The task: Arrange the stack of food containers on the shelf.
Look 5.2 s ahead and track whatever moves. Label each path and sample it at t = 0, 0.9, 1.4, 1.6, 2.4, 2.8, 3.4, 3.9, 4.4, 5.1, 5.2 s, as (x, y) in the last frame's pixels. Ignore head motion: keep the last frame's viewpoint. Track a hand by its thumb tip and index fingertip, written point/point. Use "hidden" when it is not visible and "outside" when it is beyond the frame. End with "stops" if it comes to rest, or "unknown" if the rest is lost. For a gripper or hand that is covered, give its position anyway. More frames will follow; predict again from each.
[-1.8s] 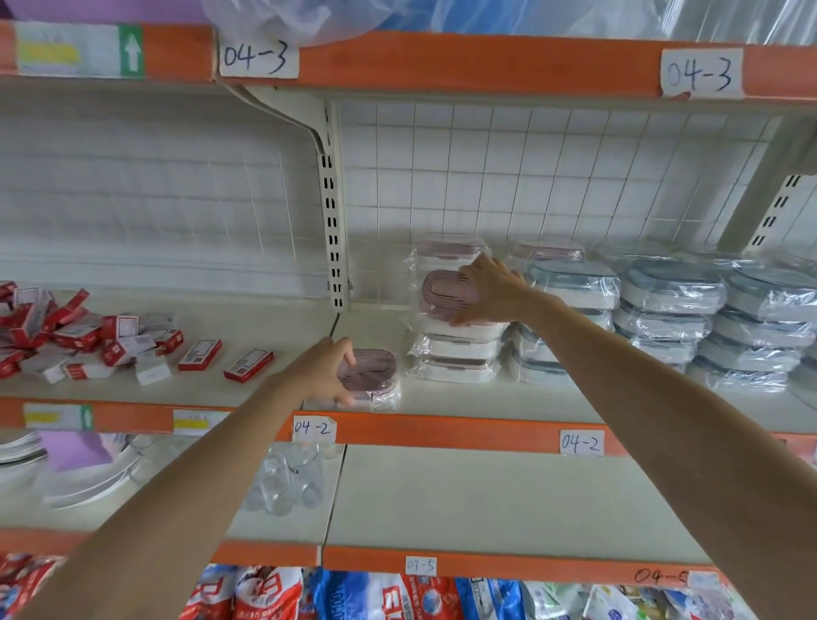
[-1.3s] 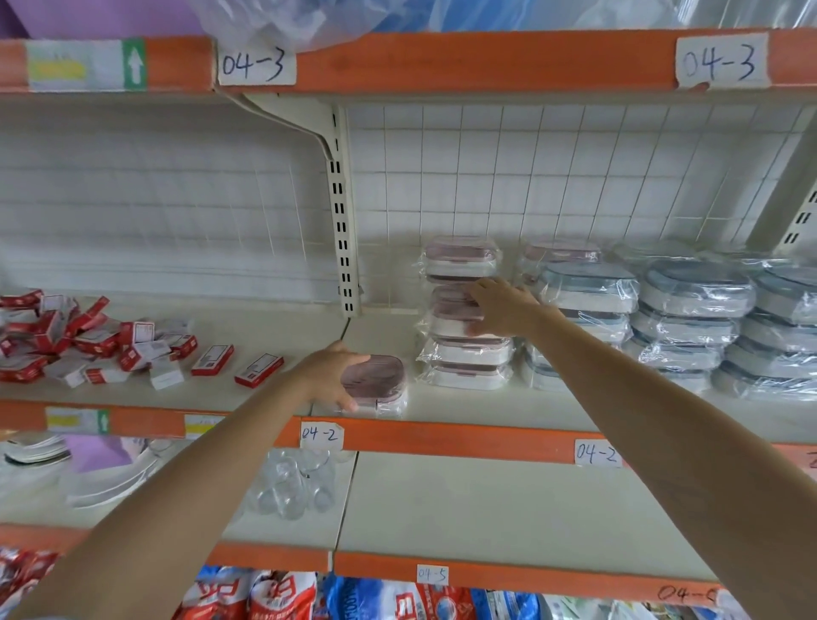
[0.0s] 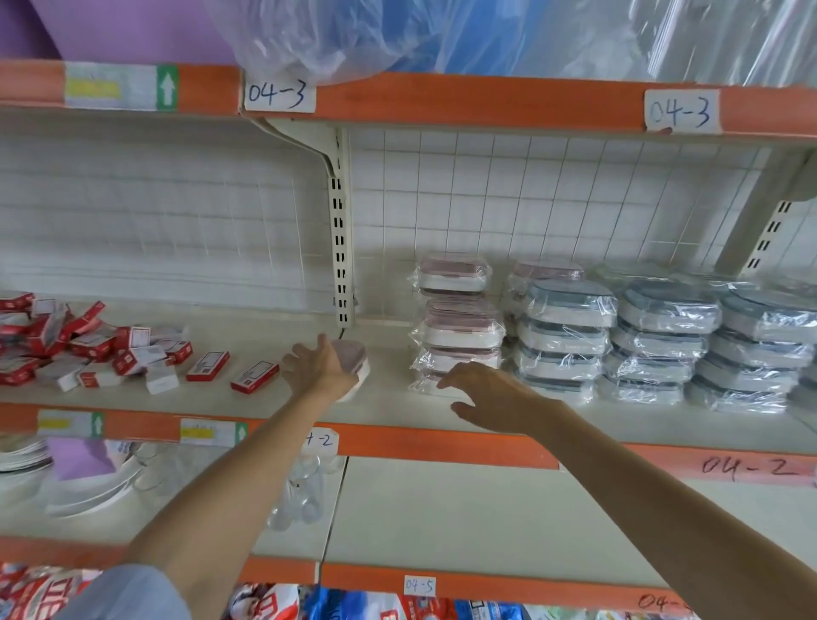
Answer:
pink-lidded food container: (347, 367) (447, 295) (457, 303) (458, 301) (464, 297) (452, 296) (451, 298) (450, 297) (446, 294) (463, 296) (463, 296)
left hand: (355, 377)/(321, 345) (444, 316)/(424, 280) (450, 324)/(436, 292) (451, 320)/(437, 291) (449, 297)/(432, 301) (442, 307)/(429, 321) (437, 359)/(418, 333) (428, 342)/(419, 326) (436, 306)/(413, 278) (568, 303)/(531, 296) (570, 304)/(537, 303)
right hand: (450, 398)/(434, 374) (451, 319)/(459, 274) (459, 316)/(466, 272) (458, 312)/(457, 271) (470, 315)/(492, 313) (458, 318)/(496, 328) (456, 360)/(475, 356) (460, 343)/(485, 326) (460, 307)/(482, 284) (580, 319)/(599, 281) (580, 323)/(600, 295)

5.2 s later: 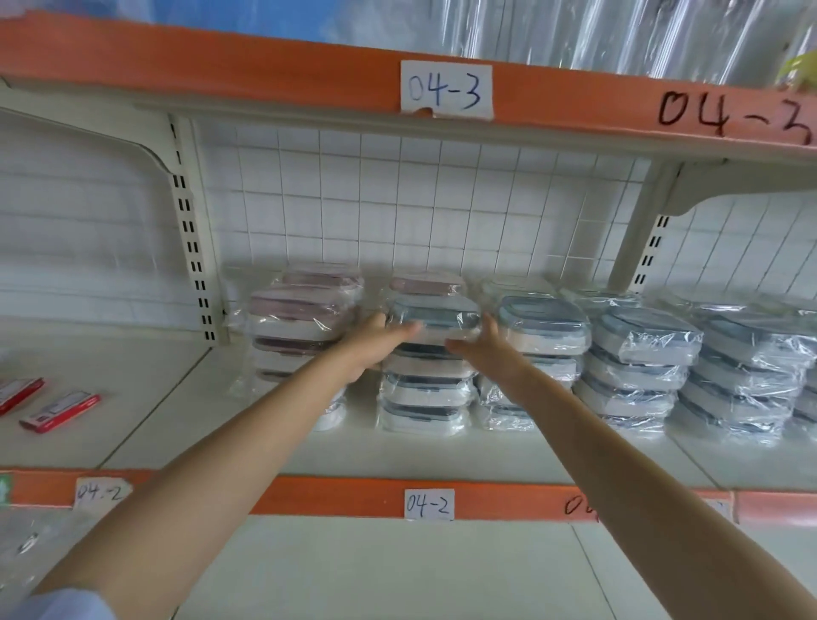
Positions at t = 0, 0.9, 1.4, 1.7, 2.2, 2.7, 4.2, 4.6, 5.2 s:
stack of blue-lidded containers: (429, 364) (420, 361) (414, 361) (414, 361) (412, 363) (405, 361) stops
stack of blue-lidded containers: (539, 354) (539, 354) (539, 354) (539, 354) (539, 354) (529, 361) (519, 370) (530, 374) (511, 366)
left hand: (425, 323)/(402, 321) (402, 391)/(383, 368) (393, 386)/(374, 361) (392, 392)/(376, 372) (389, 355)/(357, 309) (505, 324)/(495, 289) (498, 389)/(486, 387) (546, 343)/(537, 293) (623, 358)/(613, 325)
right hand: (442, 343)/(473, 312) (450, 390)/(461, 368) (441, 412)/(450, 380) (440, 400)/(453, 383) (432, 341)/(436, 304) (574, 319)/(574, 291) (563, 411)/(566, 393) (580, 343)/(564, 303) (673, 334)/(673, 292)

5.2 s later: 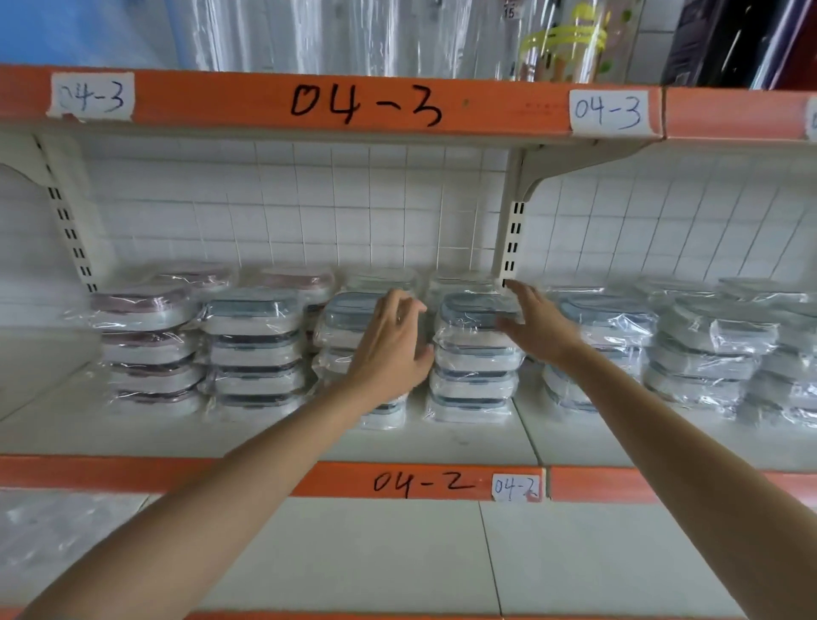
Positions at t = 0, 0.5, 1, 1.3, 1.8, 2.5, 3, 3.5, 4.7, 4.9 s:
stack of blue-lidded containers: (603, 352) (603, 352) (603, 352) (603, 352) (584, 367) (577, 358) (575, 362) (575, 362) (585, 361) (585, 361)
stack of green-lidded containers: (709, 357) (709, 357) (709, 357) (709, 357) (709, 357) (709, 357) (709, 357) (709, 357) (698, 358) (692, 357)
left hand: (425, 342)/(420, 310) (455, 387)/(431, 371) (470, 389)/(436, 358) (475, 369)/(438, 343) (513, 333)/(502, 320) (605, 336)/(568, 306) (595, 361)/(547, 347) (571, 391)/(560, 403) (696, 395)/(646, 377) (697, 395)/(648, 374)
right hand: (494, 319)/(504, 278) (508, 405)/(505, 373) (502, 377)/(530, 338) (498, 345)/(524, 312) (582, 337)/(560, 305) (620, 357)/(640, 320) (623, 395)/(625, 374) (621, 403)/(623, 390) (740, 424)/(746, 377) (719, 419)/(727, 386)

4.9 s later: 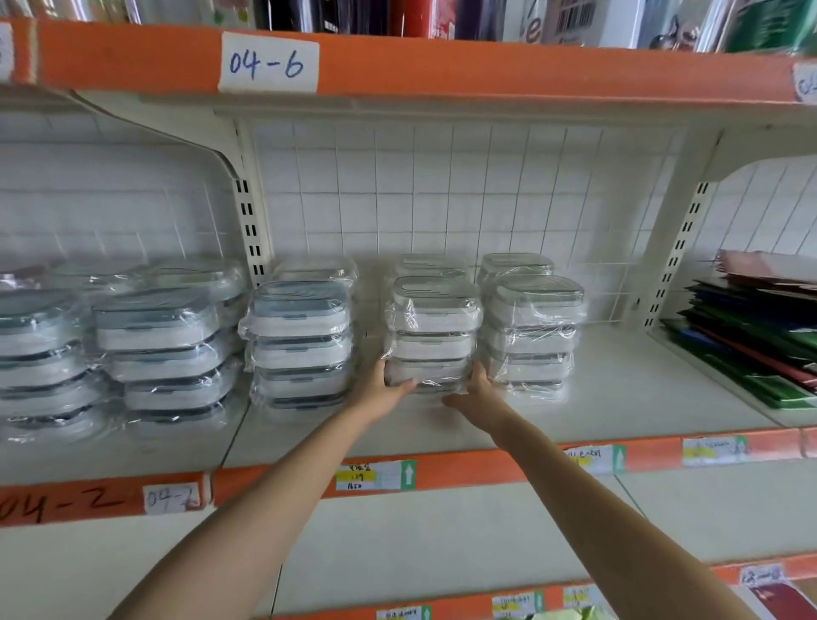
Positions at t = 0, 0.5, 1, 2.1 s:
left hand: (416, 378)/(390, 358) (416, 366)/(373, 341) (421, 341)/(368, 317) (389, 316)/(387, 293)
right hand: (442, 400)/(468, 364) (438, 359)/(459, 341) (436, 332)/(473, 310) (455, 319)/(461, 287)

